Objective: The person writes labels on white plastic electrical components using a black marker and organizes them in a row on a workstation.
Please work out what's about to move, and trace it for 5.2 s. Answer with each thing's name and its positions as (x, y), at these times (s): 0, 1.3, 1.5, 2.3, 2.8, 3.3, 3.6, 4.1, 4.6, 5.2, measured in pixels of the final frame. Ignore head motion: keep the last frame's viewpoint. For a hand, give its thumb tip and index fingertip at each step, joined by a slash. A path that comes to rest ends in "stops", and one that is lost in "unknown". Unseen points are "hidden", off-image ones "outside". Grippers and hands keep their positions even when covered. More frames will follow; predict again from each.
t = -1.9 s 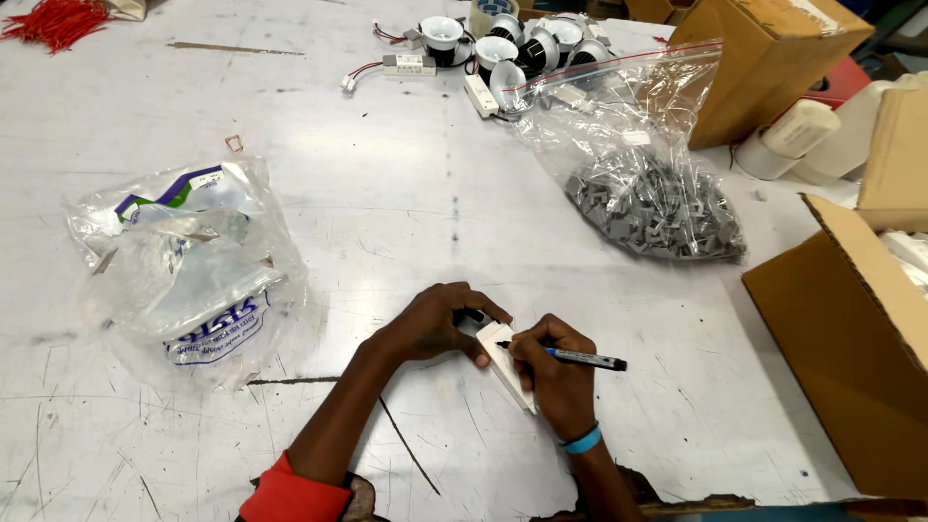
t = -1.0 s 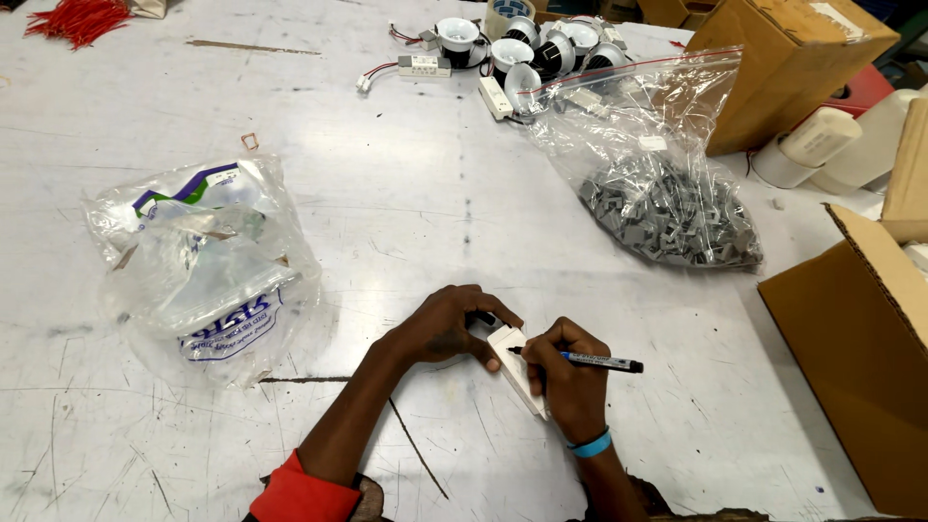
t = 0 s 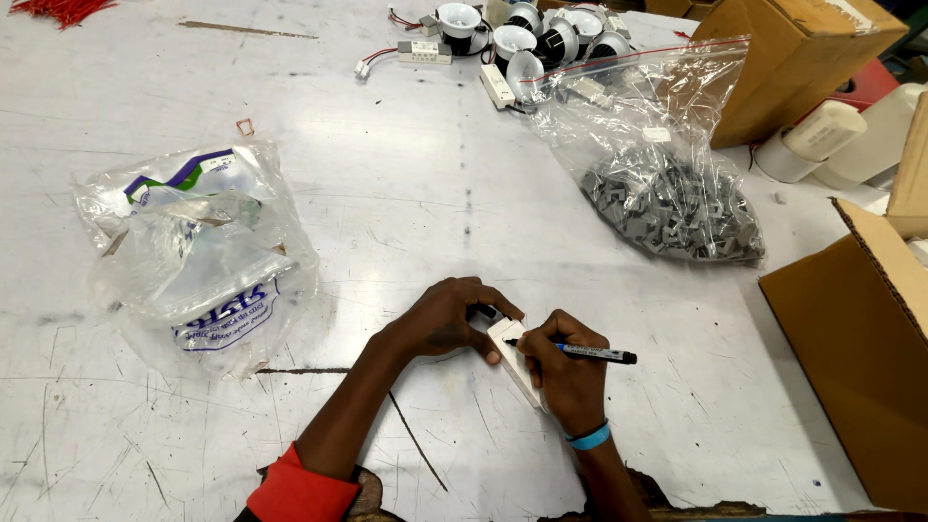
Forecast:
black marker pen: (574, 349) (580, 348) (587, 351) (607, 357) (648, 368) (612, 319) (920, 426) outside (880, 320) (621, 300)
white plastic electrical component: (519, 362) (520, 364) (521, 364) (527, 359) (564, 320) (576, 285) (569, 283) stops
white plastic electrical component: hidden hidden hidden hidden hidden hidden hidden hidden outside (542, 350)
black marker cap: (487, 310) (485, 312) (486, 312) (481, 310) hidden hidden hidden hidden hidden (465, 312)
left hand: (494, 371)/(516, 317) (492, 372)/(516, 318) (491, 370)/(515, 317) (496, 369)/(513, 314) (483, 264)/(491, 272) (464, 248)/(461, 267) (459, 256)/(459, 265) (463, 268)/(459, 279) (472, 267)/(467, 270) (505, 337)/(506, 318)
right hand: (527, 333)/(532, 353) (534, 331)/(534, 348) (539, 330)/(539, 347) (566, 323)/(567, 320) (588, 343)/(585, 331) (567, 313)/(600, 285) (835, 349)/(865, 341) outside outside (545, 314)/(581, 291)

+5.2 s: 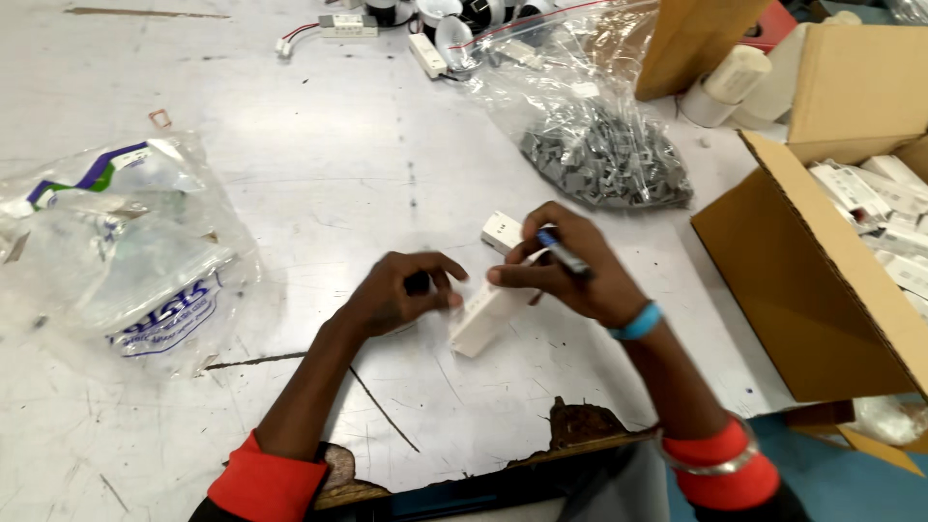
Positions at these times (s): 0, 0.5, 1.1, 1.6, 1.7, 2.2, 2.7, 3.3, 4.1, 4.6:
black marker pen: (561, 252) (524, 304) (527, 334) (554, 348) (541, 339) (527, 324) (524, 330) (521, 328) (529, 327) (530, 326)
white plastic electrical component: (493, 307) (472, 316) (491, 334) (482, 346) (482, 346) stops
left hand: (459, 302)/(459, 285) (460, 328)/(446, 321) (455, 349)/(475, 292) (452, 356)/(473, 305) (453, 357)/(471, 305) (446, 358)/(470, 312) stops
right hand: (492, 272)/(525, 248) (465, 309)/(491, 273) (476, 338)/(501, 301) (520, 296)/(476, 322) (494, 313)/(478, 306) (481, 318)/(478, 330) stops

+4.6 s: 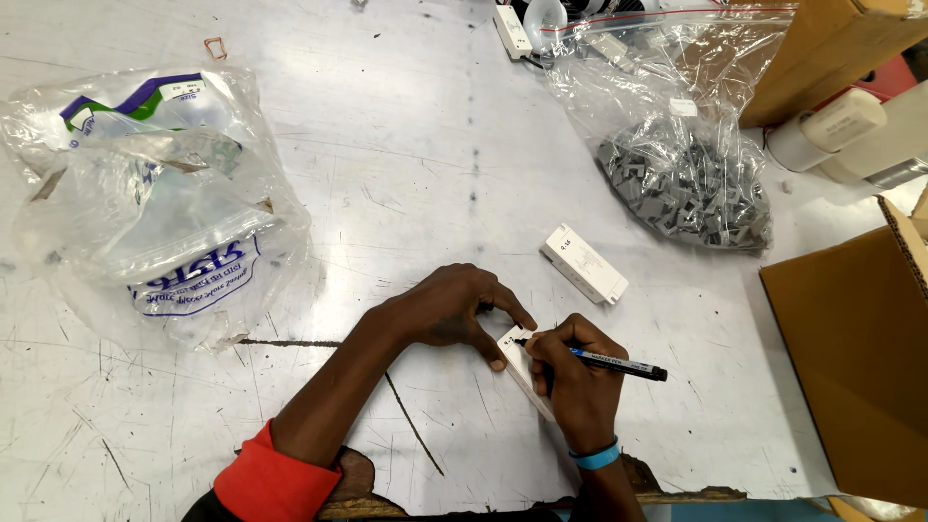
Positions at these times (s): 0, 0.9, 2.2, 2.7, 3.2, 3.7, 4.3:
black marker pen: (596, 358) (599, 360) (572, 407) (619, 287) outside (815, 393) (675, 451)
white plastic electrical component: (531, 371) (531, 372) (538, 344) (563, 248) (554, 213) stops
black marker cap: hidden hidden hidden (474, 273) (475, 276) (470, 277) (506, 311)
left hand: (492, 375)/(525, 328) (493, 376)/(525, 328) (500, 351)/(524, 301) (505, 294)/(495, 285) (507, 299)/(495, 287) (503, 300)/(492, 286) (535, 388)/(559, 305)
right hand: (540, 338)/(539, 352) (544, 336)/(542, 350) (531, 385)/(546, 356) (570, 281)/(619, 251) outside outside (602, 379)/(624, 368)

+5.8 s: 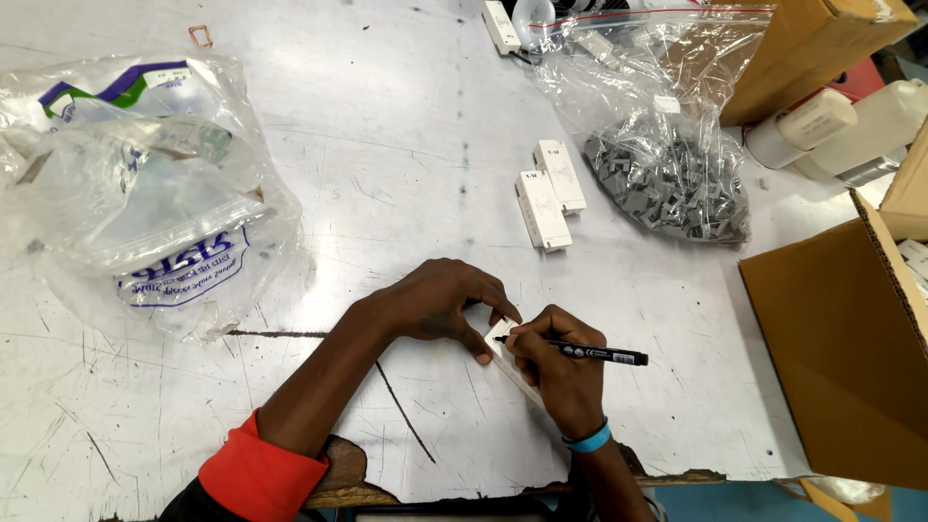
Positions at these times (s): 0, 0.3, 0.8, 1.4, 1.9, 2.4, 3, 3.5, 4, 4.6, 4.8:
black marker pen: (574, 349) (573, 358) (576, 362) (574, 358) (572, 355) (582, 359) (583, 357) (578, 354) (575, 393) (608, 215) (586, 204)
white plastic electrical component: (518, 362) (515, 362) (514, 361) (516, 361) (514, 361) (515, 362) (515, 362) (514, 363) (531, 340) (580, 179) (577, 185)
left hand: (482, 368)/(515, 324) (482, 367)/(514, 324) (482, 368)/(514, 325) (481, 367)/(515, 326) (481, 368)/(516, 324) (480, 367)/(514, 325) (478, 368)/(513, 328) (478, 369)/(513, 328) (494, 333)/(513, 288) (509, 290)/(494, 257) (516, 291)/(501, 229)
right hand: (519, 334)/(517, 342) (518, 344)/(519, 335) (521, 339)/(523, 347) (523, 334)/(524, 350) (521, 334)/(526, 352) (531, 333)/(528, 347) (529, 331)/(530, 345) (529, 332)/(530, 348) (526, 367)/(552, 340) (569, 191)/(601, 187) (528, 198)/(589, 177)

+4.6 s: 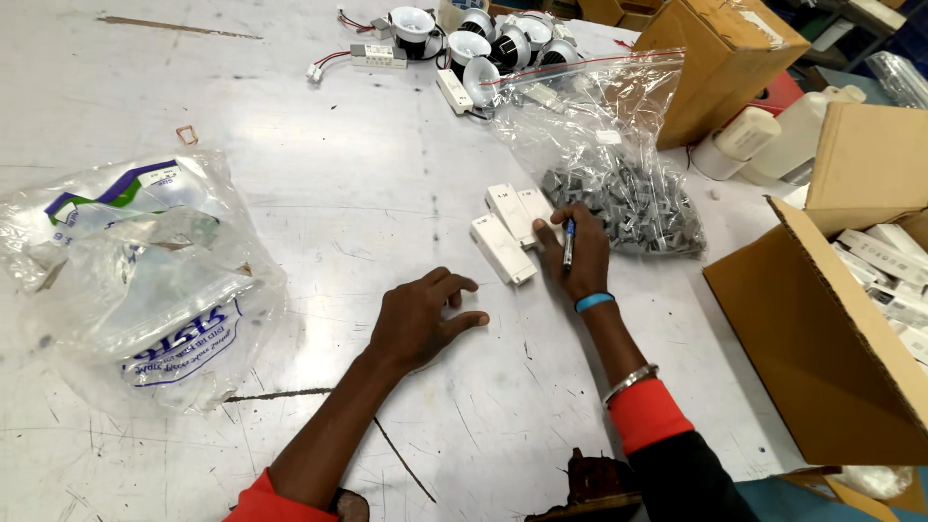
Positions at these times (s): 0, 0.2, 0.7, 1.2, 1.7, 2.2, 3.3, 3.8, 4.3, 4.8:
black marker pen: (568, 244) (546, 236) (505, 280) (738, 357) outside outside (580, 387) (560, 490) (598, 428) (557, 406)
white plastic electrical component: (512, 215) (511, 216) (473, 255) (463, 257) stops
white plastic electrical component: (502, 249) (502, 249) (448, 267) (434, 262) stops
white plastic electrical component: (539, 215) (537, 220) (498, 263) stops
white plastic electrical component: hidden hidden hidden hidden hidden (832, 362) (521, 413) (500, 446) (505, 413) (499, 415)
left hand: (485, 323)/(469, 294) (491, 323)/(471, 268) (470, 318)/(437, 247) (468, 323)/(425, 251) (475, 333)/(432, 348) (509, 372)/(490, 338) (473, 417)/(465, 379) (459, 398)/(482, 370) (465, 422)/(491, 373) (462, 420)/(492, 377)
right hand: (530, 226)/(558, 219) (493, 238)/(545, 213) (472, 264)/(506, 248) (678, 297)/(705, 280) (920, 389)/outside (879, 407)/(906, 401) (523, 345)/(549, 347) (494, 492)/(535, 456) (544, 377)/(498, 400) (504, 389)/(503, 399)

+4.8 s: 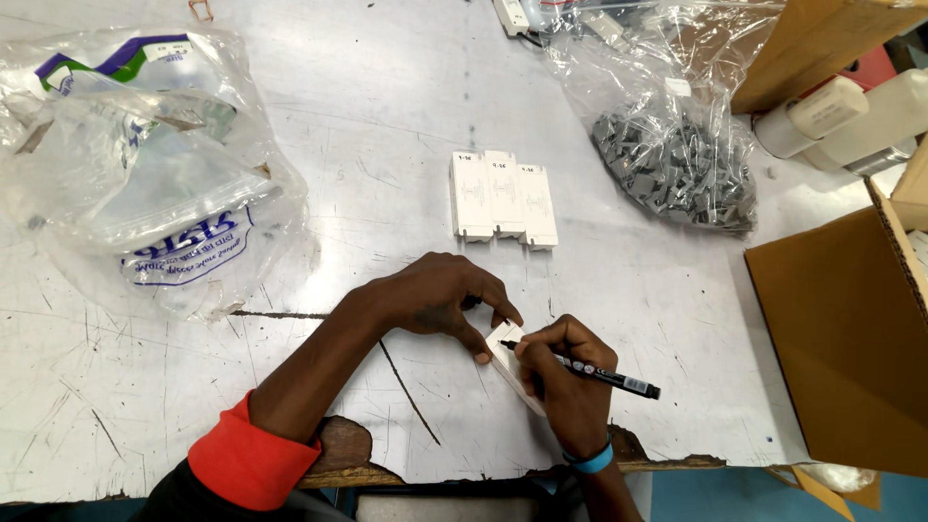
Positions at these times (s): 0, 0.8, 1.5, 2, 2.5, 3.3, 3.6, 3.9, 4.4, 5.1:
black marker pen: (583, 370) (577, 362) (585, 365) (583, 362) (584, 362) (636, 262) (586, 235) (610, 246) outside outside
white plastic electrical component: (519, 368) (517, 365) (517, 365) (516, 365) (516, 366) (599, 230) (554, 200) (526, 197) stops
black marker cap: (470, 302) (469, 302) (469, 302) (469, 303) (469, 303) (464, 269) (462, 257) hidden hidden hidden
left hand: (480, 368)/(516, 329) (477, 367)/(515, 329) (479, 367)/(516, 328) (479, 369)/(517, 330) (476, 369)/(515, 330) (502, 282)/(470, 280) (499, 275)/(484, 254) (493, 265)/(475, 251) (466, 286)/(462, 246) (451, 278)/(440, 266)
right hand: (528, 343)/(526, 353) (523, 337)/(519, 351) (529, 336)/(529, 351) (527, 335)/(527, 352) (529, 333)/(528, 350) (581, 244)/(617, 222) (540, 220)/(573, 200) (558, 213)/(598, 181) outside outside

